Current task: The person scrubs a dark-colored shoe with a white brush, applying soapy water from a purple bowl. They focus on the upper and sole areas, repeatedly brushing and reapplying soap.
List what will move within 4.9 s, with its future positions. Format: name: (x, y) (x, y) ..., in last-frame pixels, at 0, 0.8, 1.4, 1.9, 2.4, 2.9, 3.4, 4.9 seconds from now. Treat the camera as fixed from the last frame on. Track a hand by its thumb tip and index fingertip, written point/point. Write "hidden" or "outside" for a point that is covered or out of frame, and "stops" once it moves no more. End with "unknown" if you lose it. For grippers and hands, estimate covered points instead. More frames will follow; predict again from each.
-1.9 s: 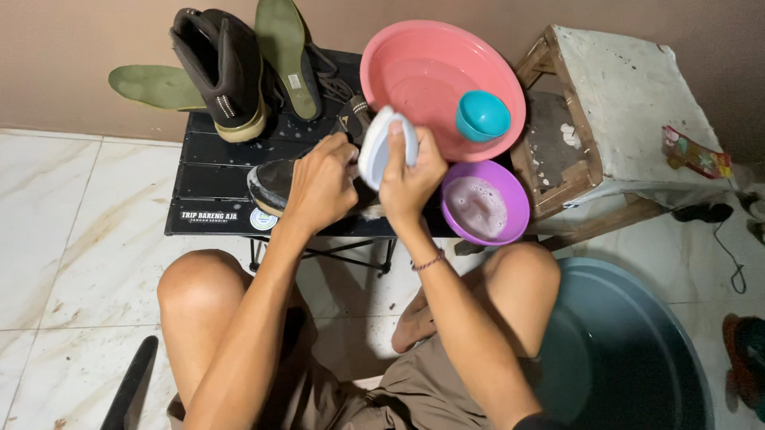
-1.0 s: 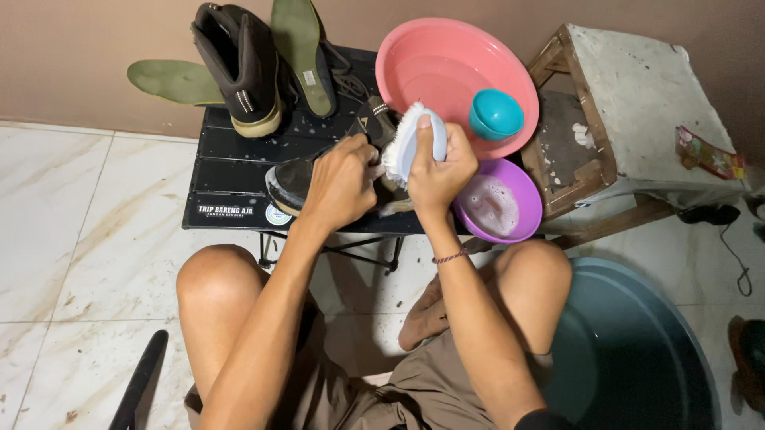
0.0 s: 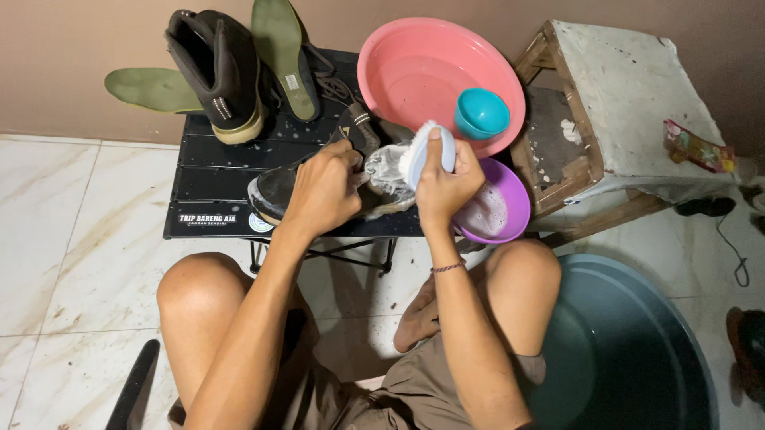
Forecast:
white scrub brush: (428, 154) (418, 161) (418, 165) (415, 167) (411, 169) (385, 170) (391, 165) (376, 185)
dark soapy shoe with tan sole: (351, 182) (351, 180) (350, 181) (350, 180) (349, 183) (347, 177) (346, 180) (328, 175)
left hand: (357, 181)/(356, 178) (356, 178)/(356, 177) (356, 179)/(355, 180) (353, 179)/(355, 181) (356, 182)/(358, 181) (354, 181)/(355, 181) (355, 178)/(354, 179) (331, 147)/(324, 155)
right hand: (432, 132)/(428, 149) (422, 139)/(421, 157) (423, 146)/(421, 164) (419, 150)/(418, 169) (418, 154)/(418, 174) (391, 148)/(394, 169) (396, 145)/(400, 167) (374, 162)/(382, 178)

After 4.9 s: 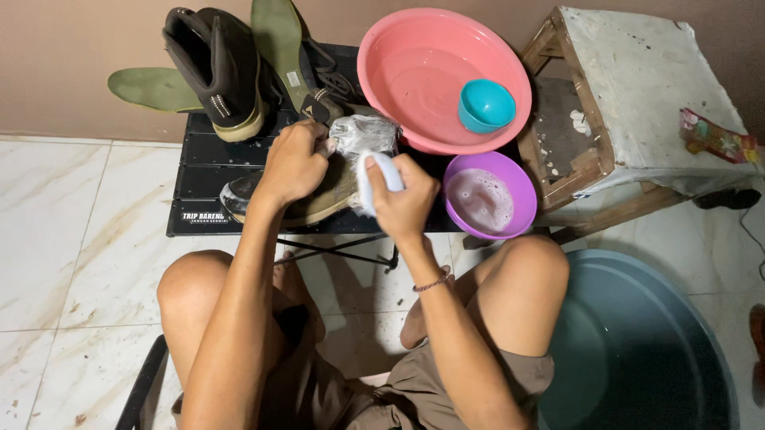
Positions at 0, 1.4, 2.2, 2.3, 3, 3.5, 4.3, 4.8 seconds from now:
white scrub brush: (377, 180) (352, 184) (389, 166) (386, 168) (357, 188) (371, 177) (336, 189) (345, 194)
right hand: (374, 157)/(382, 173) (344, 168)/(351, 189) (387, 145)/(391, 148) (389, 146)/(391, 150) (358, 167)/(361, 173) (370, 162)/(373, 165) (336, 172)/(343, 174) (344, 175)/(350, 178)

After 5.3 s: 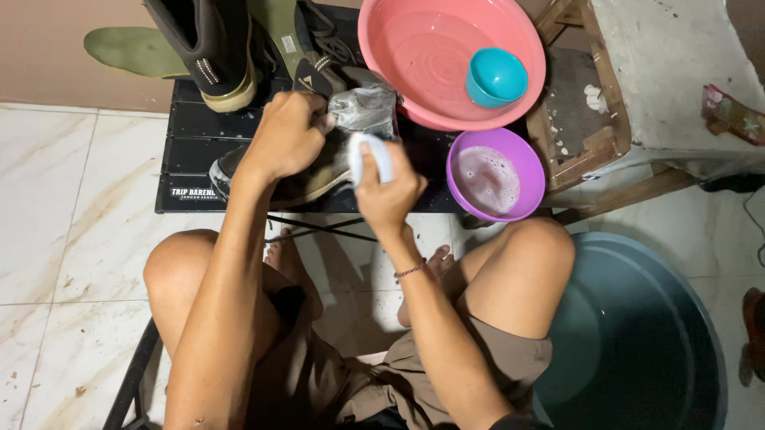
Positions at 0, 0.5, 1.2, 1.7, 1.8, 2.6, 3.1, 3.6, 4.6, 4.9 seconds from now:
white scrub brush: (368, 159) (378, 161) (378, 136) (342, 137) (320, 139) (347, 152) (323, 159) (321, 165) (487, 181) (488, 180)
dark soapy shoe with tan sole: (320, 143) (325, 148) (328, 150) (305, 138) (301, 137) (307, 138) (305, 133) (304, 137) (311, 139) (315, 135)
left hand: (330, 124)/(322, 135) (338, 128)/(330, 139) (328, 119)/(326, 120) (310, 190)/(258, 152) (310, 189)/(251, 151) (306, 191)/(251, 146) (308, 193)/(253, 150) (301, 195)/(251, 155) (308, 185)/(247, 152) (306, 188)/(248, 158)
right hand: (366, 145)/(372, 147) (377, 146)/(382, 148) (371, 115)/(378, 123) (329, 124)/(340, 127) (309, 133)/(317, 134) (340, 140)/(346, 140) (312, 141)/(321, 162) (309, 147)/(327, 171) (481, 157)/(495, 178) (480, 158)/(494, 178)

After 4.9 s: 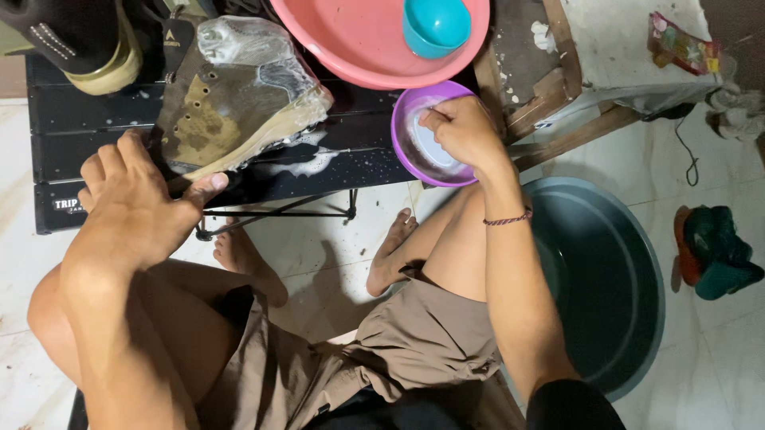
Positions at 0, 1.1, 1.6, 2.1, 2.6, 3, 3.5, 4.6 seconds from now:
white scrub brush: (433, 139) (403, 91) (217, 107) (228, 118) (215, 144) (202, 126) (179, 136) (185, 135)
dark soapy shoe with tan sole: (222, 110) (202, 115) (203, 122) (203, 122) (205, 126) (209, 122) (220, 130) (224, 131)
left hand: (223, 176)/(141, 148) (214, 172)/(101, 143) (241, 168)/(126, 151) (237, 185)/(123, 146) (240, 178)/(131, 152) (246, 180)/(136, 149) (253, 185)/(143, 156) (253, 185)/(137, 154)
right hand: (423, 114)/(439, 136) (419, 27)/(410, 75) (188, 87)/(218, 110) (200, 111)/(227, 126) (198, 120)/(222, 142) (173, 108)/(201, 132) (152, 111)/(171, 132) (160, 111)/(195, 136)

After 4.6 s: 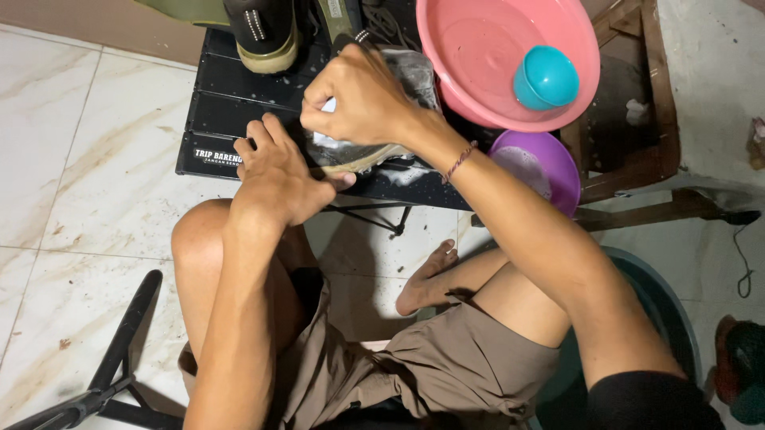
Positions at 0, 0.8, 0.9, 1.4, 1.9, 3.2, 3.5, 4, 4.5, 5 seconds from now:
white scrub brush: (327, 119) (360, 143) (386, 140) (422, 125) (418, 125) (380, 133) (358, 134) (403, 128) (390, 135) (359, 116)
dark soapy shoe with tan sole: (348, 124) (351, 119) (352, 115) (349, 109) (351, 105) (346, 113) (348, 111) (341, 110) (341, 106) (335, 106)
left hand: (357, 176)/(271, 125) (352, 179)/(277, 133) (350, 179)/(277, 130) (346, 169)/(274, 130) (347, 172)/(272, 125) (330, 173)/(268, 104) (323, 172)/(271, 122) (319, 175)/(274, 124) (289, 176)/(275, 125) (295, 176)/(250, 93)
right hand: (317, 95)/(335, 123) (353, 118)/(368, 147) (374, 115)/(384, 140) (419, 103)/(427, 130) (405, 106)/(410, 133) (367, 108)/(373, 142) (355, 109)/(360, 141) (404, 104)/(404, 131) (386, 113)/(393, 141) (353, 87)/(359, 117)

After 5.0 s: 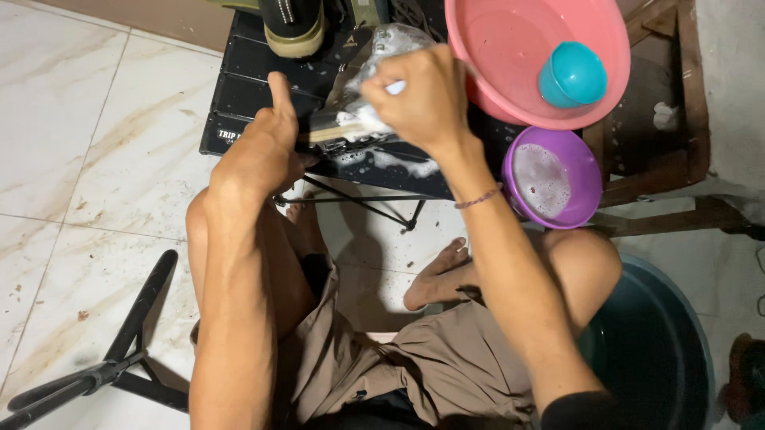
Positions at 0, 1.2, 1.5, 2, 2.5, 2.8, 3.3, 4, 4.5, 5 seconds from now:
white scrub brush: (382, 105) (443, 102) (325, 132) (334, 134) (363, 119) (425, 84) (412, 89) (341, 123) (351, 112) (375, 114)
dark soapy shoe with tan sole: (359, 96) (370, 96) (372, 96) (378, 95) (368, 96) (366, 101) (361, 103) (369, 97) (367, 94) (374, 88)
left hand: (315, 163)/(275, 79) (296, 162)/(279, 79) (300, 164)/(276, 79) (299, 166)/(276, 85) (308, 169)/(286, 87) (307, 173)/(290, 98) (306, 169)/(287, 97) (312, 167)/(292, 113) (302, 172)/(281, 89) (308, 152)/(285, 82)
right hand: (378, 76)/(382, 107) (429, 74)/(438, 111) (325, 103)/(350, 131) (326, 106)/(344, 125) (354, 98)/(368, 117) (412, 69)/(424, 90) (400, 71)/(420, 90) (331, 107)/(353, 119) (350, 91)/(366, 118) (375, 86)/(390, 118)

